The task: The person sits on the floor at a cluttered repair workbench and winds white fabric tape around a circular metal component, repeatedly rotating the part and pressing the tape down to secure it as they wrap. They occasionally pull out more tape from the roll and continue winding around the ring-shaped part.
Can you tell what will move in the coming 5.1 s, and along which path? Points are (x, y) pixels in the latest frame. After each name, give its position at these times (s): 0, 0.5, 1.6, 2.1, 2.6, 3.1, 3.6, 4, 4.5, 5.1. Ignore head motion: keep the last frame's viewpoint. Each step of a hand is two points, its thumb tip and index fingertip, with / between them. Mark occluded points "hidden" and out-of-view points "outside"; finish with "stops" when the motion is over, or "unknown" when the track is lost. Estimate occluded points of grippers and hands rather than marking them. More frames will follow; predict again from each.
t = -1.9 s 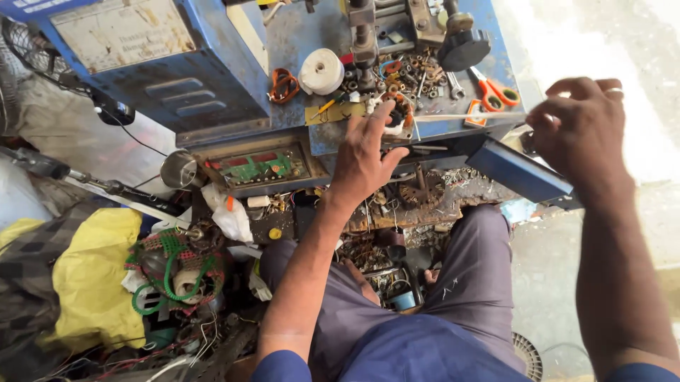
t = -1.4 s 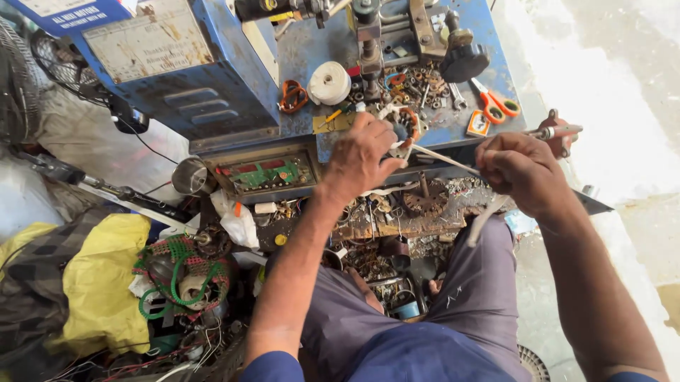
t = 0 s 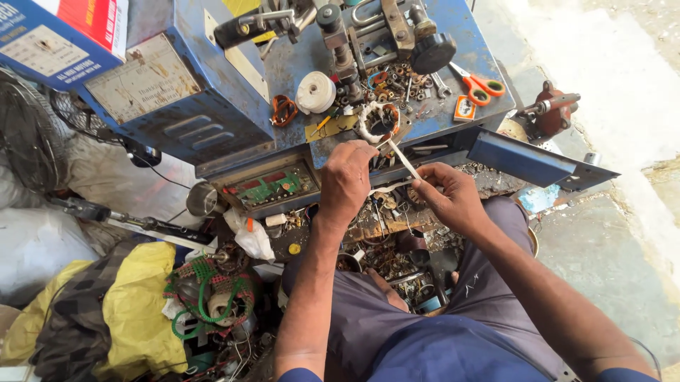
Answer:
white fabric tape strip: (406, 163) (407, 200) (431, 188) (390, 175) (393, 160) (413, 141) (396, 150) (398, 144) (382, 153) (380, 120)
ring-shaped motor stator with copper coils: (378, 123) (378, 123) (378, 123) (378, 123) (396, 126) (401, 124) (389, 125) stops
left hand: (369, 153)/(373, 148) (343, 170)/(358, 159) (433, 225)/(433, 204) (374, 118)/(374, 115) (400, 132)/(399, 130) (383, 127)/(395, 105) (399, 158)/(394, 125) (378, 155)/(375, 147) (399, 161)/(394, 141) (387, 131)/(381, 123)
right hand: (416, 184)/(416, 177) (413, 238)/(408, 239) (443, 218)/(432, 213) (407, 151)/(417, 146) (413, 144)/(416, 139) (449, 163)/(455, 161) (415, 163)/(407, 146) (415, 158)/(414, 146) (405, 162)/(398, 149) (403, 141)/(406, 132)

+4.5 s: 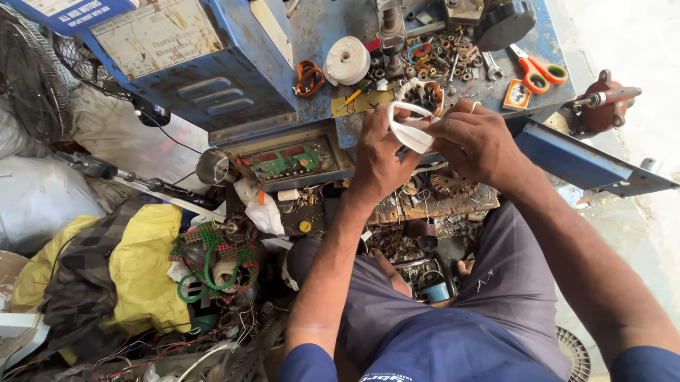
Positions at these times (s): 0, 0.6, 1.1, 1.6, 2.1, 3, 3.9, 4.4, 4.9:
white fabric tape strip: (410, 134) (412, 95) (417, 87) (449, 181) (433, 123) (444, 185) (435, 136) (433, 134) (405, 162)
left hand: (428, 144)/(426, 121) (418, 108)/(414, 98) (427, 125)/(424, 112) (421, 122)/(420, 116) (423, 122)/(419, 114) (441, 176)/(438, 171) (455, 173)/(448, 147) (439, 153)/(444, 142) (424, 104)/(423, 104)
right hand: (435, 146)/(429, 131) (434, 121)/(440, 112) (432, 124)/(430, 113) (478, 246)/(484, 246) (427, 132)/(448, 124) (469, 221)/(454, 187) (457, 171)/(448, 167) (451, 151)/(459, 165) (421, 152)/(428, 148)

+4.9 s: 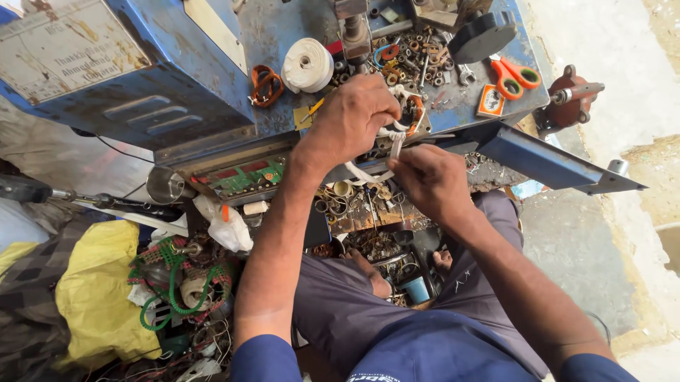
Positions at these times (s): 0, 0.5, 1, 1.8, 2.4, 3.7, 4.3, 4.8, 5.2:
white fabric tape strip: (374, 176) (381, 147) (382, 165) (371, 163) (397, 155) (398, 116) (403, 170) (378, 197) (426, 196)
ring-shaped motor stator with copper coils: (403, 112) (403, 112) (403, 112) (394, 121) (402, 118) (385, 115) (391, 119) (386, 116) (385, 120)
left hand: (392, 111)/(390, 112) (401, 148)/(404, 139) (383, 114)/(383, 114) (398, 126)/(401, 127) (397, 175)/(394, 138) (390, 135)/(394, 126) (397, 126)/(392, 127) (394, 121)/(390, 121) (384, 125)/(400, 117)
right hand: (391, 163)/(398, 159) (410, 148)/(415, 141) (406, 143)/(414, 147) (398, 145)/(404, 142) (410, 171)/(409, 148) (401, 156)/(410, 159) (394, 165)/(416, 138) (388, 151)/(399, 141) (420, 165)/(415, 177)

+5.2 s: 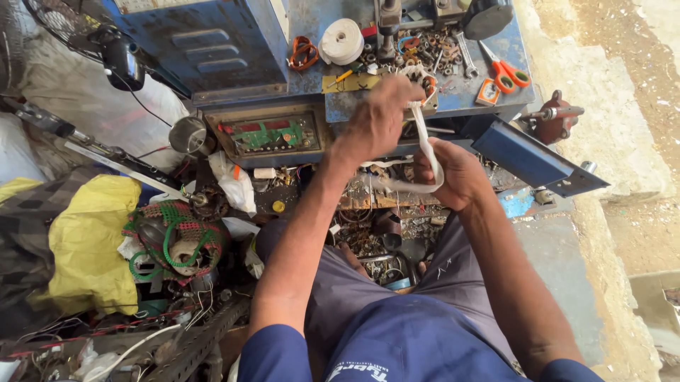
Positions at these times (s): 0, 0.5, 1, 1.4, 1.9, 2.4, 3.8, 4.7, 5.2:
white fabric tape strip: (433, 170) (376, 183) (415, 145) (406, 148) (410, 128) (393, 140) (419, 108) (408, 102) (423, 101)
left hand: (406, 104)/(420, 100) (396, 168)/(401, 169) (398, 143)/(394, 148) (408, 151)/(402, 132) (412, 147)/(415, 134) (404, 95)/(405, 99) (418, 118)/(407, 86) (415, 111)/(415, 107) (411, 81)/(411, 79)
right hand: (432, 140)/(426, 151) (422, 124)/(415, 117) (455, 127)/(424, 119) (429, 148)/(423, 142) (422, 143)/(426, 142) (413, 138)/(413, 139) (429, 119)/(430, 108) (433, 114)/(436, 106) (428, 111)/(423, 102)

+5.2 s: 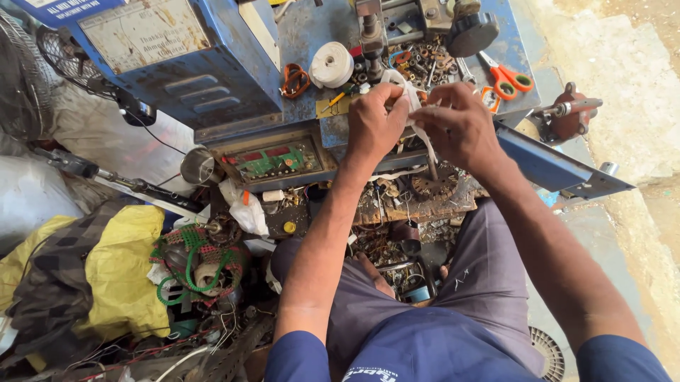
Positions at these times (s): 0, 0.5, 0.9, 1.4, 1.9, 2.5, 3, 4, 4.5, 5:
white fabric tape strip: (414, 115) (422, 134) (453, 153) (432, 143) (438, 175) (440, 153) (409, 133) (427, 194) (406, 165) (391, 140)
left hand: (401, 96)/(401, 94) (423, 121)/(417, 113) (419, 119)/(413, 114) (415, 118)/(408, 116) (418, 117)/(411, 117) (401, 127)/(395, 121) (394, 135)/(401, 112) (416, 213)/(421, 183) (438, 204)/(431, 179) (391, 134)/(389, 130)
right hand: (421, 124)/(414, 117) (429, 141)/(441, 120) (482, 182)/(492, 184) (436, 169)/(454, 140) (471, 115)/(458, 130) (450, 109)/(445, 122) (427, 123)/(428, 97) (477, 197)/(472, 194) (435, 183)/(434, 181) (432, 111)/(436, 98)

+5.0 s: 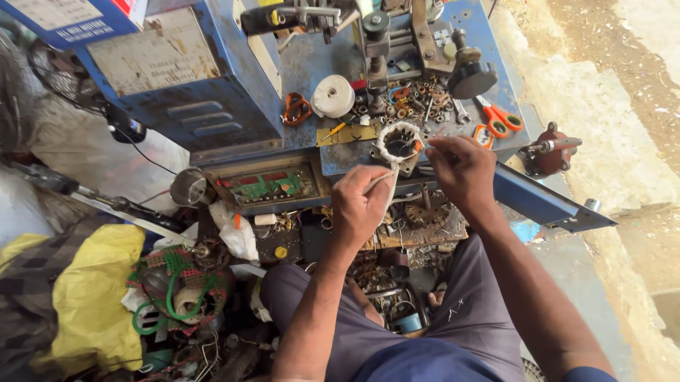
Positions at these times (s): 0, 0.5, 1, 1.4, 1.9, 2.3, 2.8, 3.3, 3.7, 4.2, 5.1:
white fabric tape strip: (390, 183) (404, 156) (394, 176) (392, 203) (393, 180) (389, 172) (391, 192) (433, 160) (411, 163) (410, 150) (406, 173)
left hand: (389, 177)/(388, 172) (409, 162)/(407, 149) (404, 189)/(406, 181) (414, 236)/(420, 244) (414, 205)/(415, 198) (392, 137)/(392, 134) (407, 151)/(409, 148) (390, 179)/(386, 153) (414, 173)/(420, 139) (399, 164)/(393, 131) (405, 171)/(395, 150)
right hand: (428, 153)/(432, 141) (423, 149)/(425, 146) (430, 188)/(431, 163) (419, 245)/(416, 227) (424, 193)/(426, 203) (421, 154)/(423, 144) (417, 153)/(421, 148) (497, 176)/(503, 177) (405, 178)/(411, 166) (422, 157)/(431, 154) (424, 155)/(427, 156)

